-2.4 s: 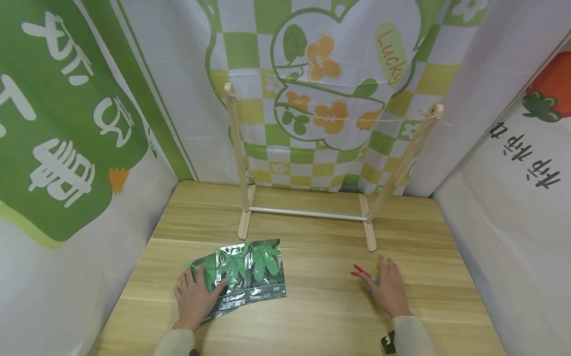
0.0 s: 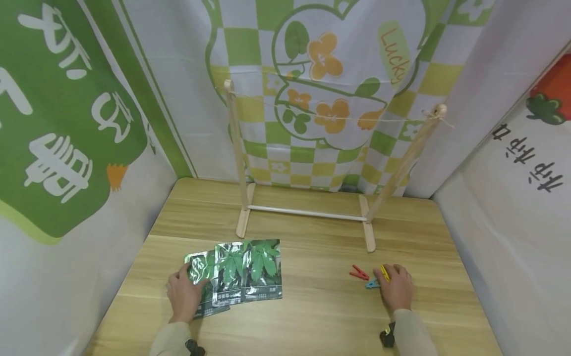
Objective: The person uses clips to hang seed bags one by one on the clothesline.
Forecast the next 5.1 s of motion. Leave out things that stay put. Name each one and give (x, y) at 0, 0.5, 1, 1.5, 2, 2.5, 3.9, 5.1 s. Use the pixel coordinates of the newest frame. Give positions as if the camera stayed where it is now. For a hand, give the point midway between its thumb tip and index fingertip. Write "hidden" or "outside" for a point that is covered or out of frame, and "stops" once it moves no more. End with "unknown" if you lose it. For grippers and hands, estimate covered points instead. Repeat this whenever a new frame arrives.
green seed bag: (206, 283) (207, 284) (205, 283) (201, 285) (193, 287) (185, 284) (195, 256) (206, 237)
yellow clip: (385, 273) (384, 271) (384, 270) (384, 270) (385, 269) (382, 264) (379, 246) (379, 223)
left hand: (191, 268) (186, 270) (182, 268) (178, 269) (170, 272) (160, 267) (170, 244) (179, 225)
right hand: (370, 265) (369, 264) (370, 262) (369, 261) (370, 260) (368, 259) (367, 244) (367, 224)

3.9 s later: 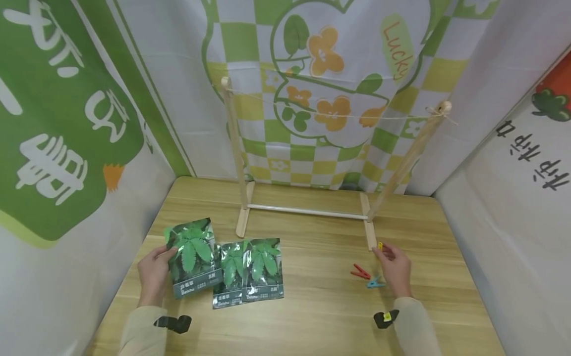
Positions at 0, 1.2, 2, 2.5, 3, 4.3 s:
green seed bag: (194, 257) (205, 238) (206, 221) (209, 207) (221, 192) (244, 164)
yellow clip: (380, 246) (381, 224) (380, 205) (380, 187) (367, 163) (320, 109)
left hand: (168, 244) (178, 225) (180, 207) (182, 193) (195, 180) (218, 151)
right hand: (368, 243) (368, 224) (368, 204) (367, 188) (357, 162) (311, 108)

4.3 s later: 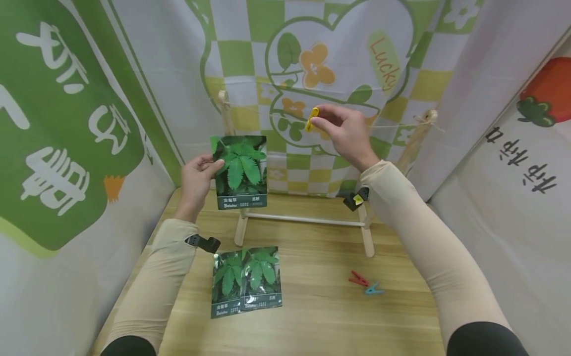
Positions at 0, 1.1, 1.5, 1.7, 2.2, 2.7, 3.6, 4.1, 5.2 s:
green seed bag: (241, 172) (257, 162) (260, 159) (260, 157) stops
yellow clip: (312, 119) (284, 103) (270, 102) (267, 103) (264, 110) (262, 113) (264, 120) stops
left hand: (216, 160) (232, 150) (236, 147) (236, 145) (235, 142) (236, 142) (233, 144) (230, 148) (235, 168)
right hand: (303, 118) (275, 99) (262, 94) (258, 95) (256, 99) (254, 104) (266, 115) (274, 124) (294, 161)

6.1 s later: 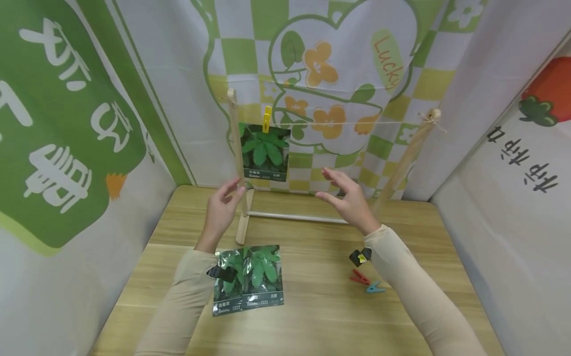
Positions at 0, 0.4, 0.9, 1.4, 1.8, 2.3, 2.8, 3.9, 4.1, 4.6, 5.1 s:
left hand: (236, 183) (236, 191) (232, 202) (227, 211) (226, 217) (227, 229) (226, 236) (228, 252) (228, 255) (224, 259) (222, 260)
right hand: (312, 182) (318, 194) (326, 205) (333, 213) (334, 221) (335, 232) (337, 241) (340, 260) (341, 262) (341, 268) (341, 270)

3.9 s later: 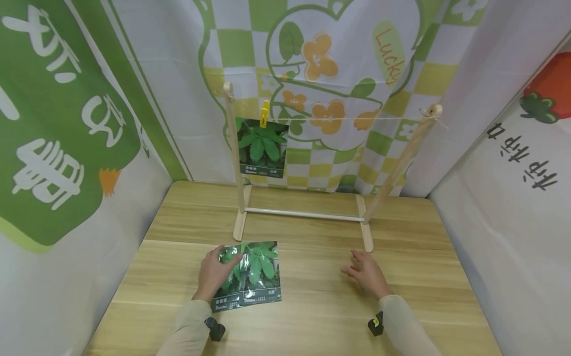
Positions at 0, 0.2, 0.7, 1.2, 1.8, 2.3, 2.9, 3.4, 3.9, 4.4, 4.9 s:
green seed bag: (229, 279) (229, 279) (229, 279) (229, 279) (229, 277) (229, 279) (229, 279) (225, 277) (220, 272) (226, 267) (231, 262)
red clip: (356, 274) (356, 274) (356, 274) (355, 270) (354, 270) (354, 269) (355, 269) (356, 268) (357, 264) (360, 258) (365, 252)
left hand: (225, 249) (225, 252) (221, 256) (220, 257) (215, 252) (213, 257) (213, 254) (209, 253) (202, 248) (207, 243) (210, 239)
right hand: (338, 257) (339, 259) (339, 265) (339, 267) (339, 269) (339, 270) (339, 268) (339, 266) (341, 262) (342, 256) (346, 248)

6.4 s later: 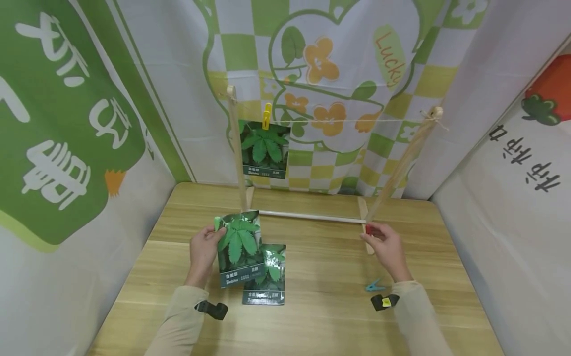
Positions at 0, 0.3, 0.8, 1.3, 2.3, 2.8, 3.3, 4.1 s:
green seed bag: (240, 248) (242, 245) (245, 234) (252, 222) (263, 203) (270, 195) (279, 188) (291, 178)
red clip: (371, 230) (372, 226) (372, 216) (377, 206) (373, 183) (369, 174) (369, 158) (355, 126)
left hand: (217, 226) (219, 222) (222, 213) (228, 203) (239, 183) (247, 175) (257, 168) (268, 158)
right hand: (354, 228) (355, 224) (356, 215) (362, 206) (359, 184) (356, 175) (357, 160) (345, 126)

